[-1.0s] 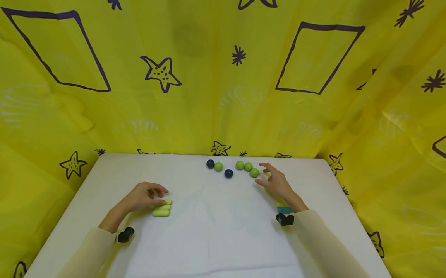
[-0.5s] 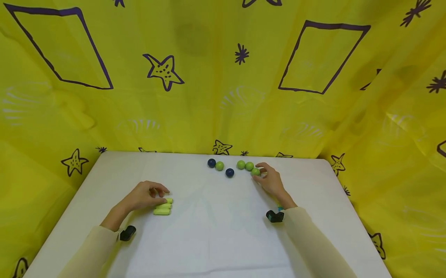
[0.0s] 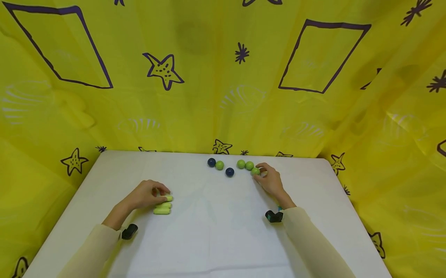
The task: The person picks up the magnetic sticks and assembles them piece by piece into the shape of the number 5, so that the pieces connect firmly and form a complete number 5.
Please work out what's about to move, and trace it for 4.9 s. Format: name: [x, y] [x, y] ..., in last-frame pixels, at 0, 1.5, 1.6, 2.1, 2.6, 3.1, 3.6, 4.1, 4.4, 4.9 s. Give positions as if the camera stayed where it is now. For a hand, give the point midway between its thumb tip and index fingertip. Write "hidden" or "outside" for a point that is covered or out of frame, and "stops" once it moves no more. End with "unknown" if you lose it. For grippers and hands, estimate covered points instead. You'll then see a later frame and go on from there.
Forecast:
green magnetic ball: [256, 171] [251, 180] [251, 181] [243, 190] stops
yellow-green magnetic stick: [166, 198] [175, 190] [177, 190] [191, 190] [209, 193] [220, 194] [229, 193] [231, 193] stops
left hand: [170, 198] [181, 192] [183, 192] [198, 192] [215, 195] [227, 195] [235, 194] stops
right hand: [259, 172] [255, 181] [254, 182] [247, 191] stops

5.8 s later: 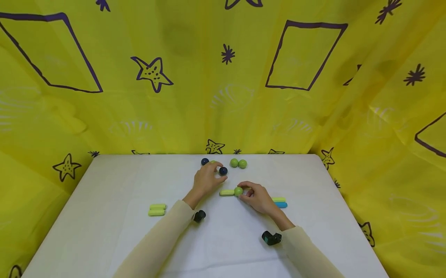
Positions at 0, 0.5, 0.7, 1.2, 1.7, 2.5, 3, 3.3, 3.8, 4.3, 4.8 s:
dark blue magnetic ball: [223, 171] [223, 171] [223, 171] [221, 173] [222, 175] [216, 178] [210, 187] stops
left hand: [227, 172] [229, 171] [227, 172] [224, 174] [225, 175] [220, 180] [214, 189] stops

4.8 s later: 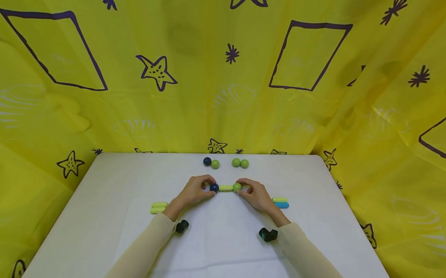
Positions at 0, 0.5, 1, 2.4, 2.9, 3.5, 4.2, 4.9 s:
green magnetic ball: [237, 187] [235, 186] [233, 181] [231, 176] stops
yellow-green magnetic stick: [226, 188] [224, 187] [222, 181] [220, 176] stops
dark blue magnetic ball: [214, 188] [213, 187] [211, 181] [209, 176] stops
left hand: [219, 189] [217, 188] [216, 182] [206, 179] [184, 190] [168, 200] stops
right hand: [240, 188] [238, 186] [236, 181] [233, 176] stops

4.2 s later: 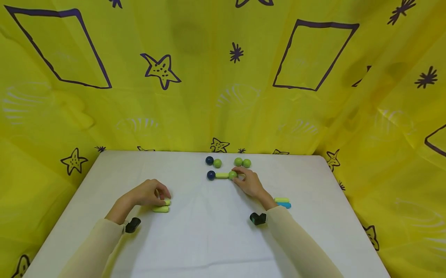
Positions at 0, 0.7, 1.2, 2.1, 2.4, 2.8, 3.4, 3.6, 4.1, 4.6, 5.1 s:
yellow-green magnetic stick: [164, 202] [165, 198] [173, 191] [191, 189] [199, 187] [208, 186] stops
left hand: [170, 203] [168, 201] [177, 191] [195, 187] [203, 186] [211, 186] [211, 184] [212, 185] [214, 186] stops

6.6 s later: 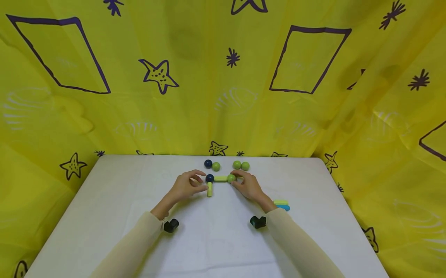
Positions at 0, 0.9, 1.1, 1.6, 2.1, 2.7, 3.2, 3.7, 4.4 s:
dark blue magnetic ball: [208, 164] [208, 164] [208, 164] [208, 164] [208, 163] [207, 164] [203, 166] [202, 177] [205, 196]
left hand: [209, 183] [209, 166] [210, 164] [210, 162] [213, 163] [212, 164] [208, 167] [208, 179] [211, 198]

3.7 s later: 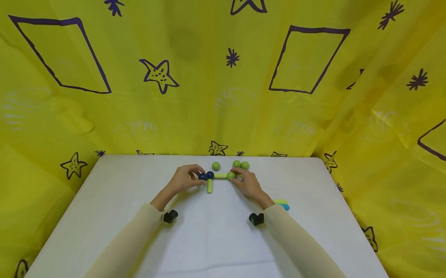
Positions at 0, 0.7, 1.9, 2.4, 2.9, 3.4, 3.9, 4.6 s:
dark blue magnetic ball: [202, 177] [205, 196] [203, 196] [203, 197] [203, 197] [203, 197] [203, 196] [207, 196]
left hand: [208, 179] [210, 197] [209, 198] [209, 199] [208, 199] [208, 199] stops
right hand: [234, 176] [234, 175] [226, 174] [216, 181] [211, 188] [211, 189] [212, 186] [214, 185]

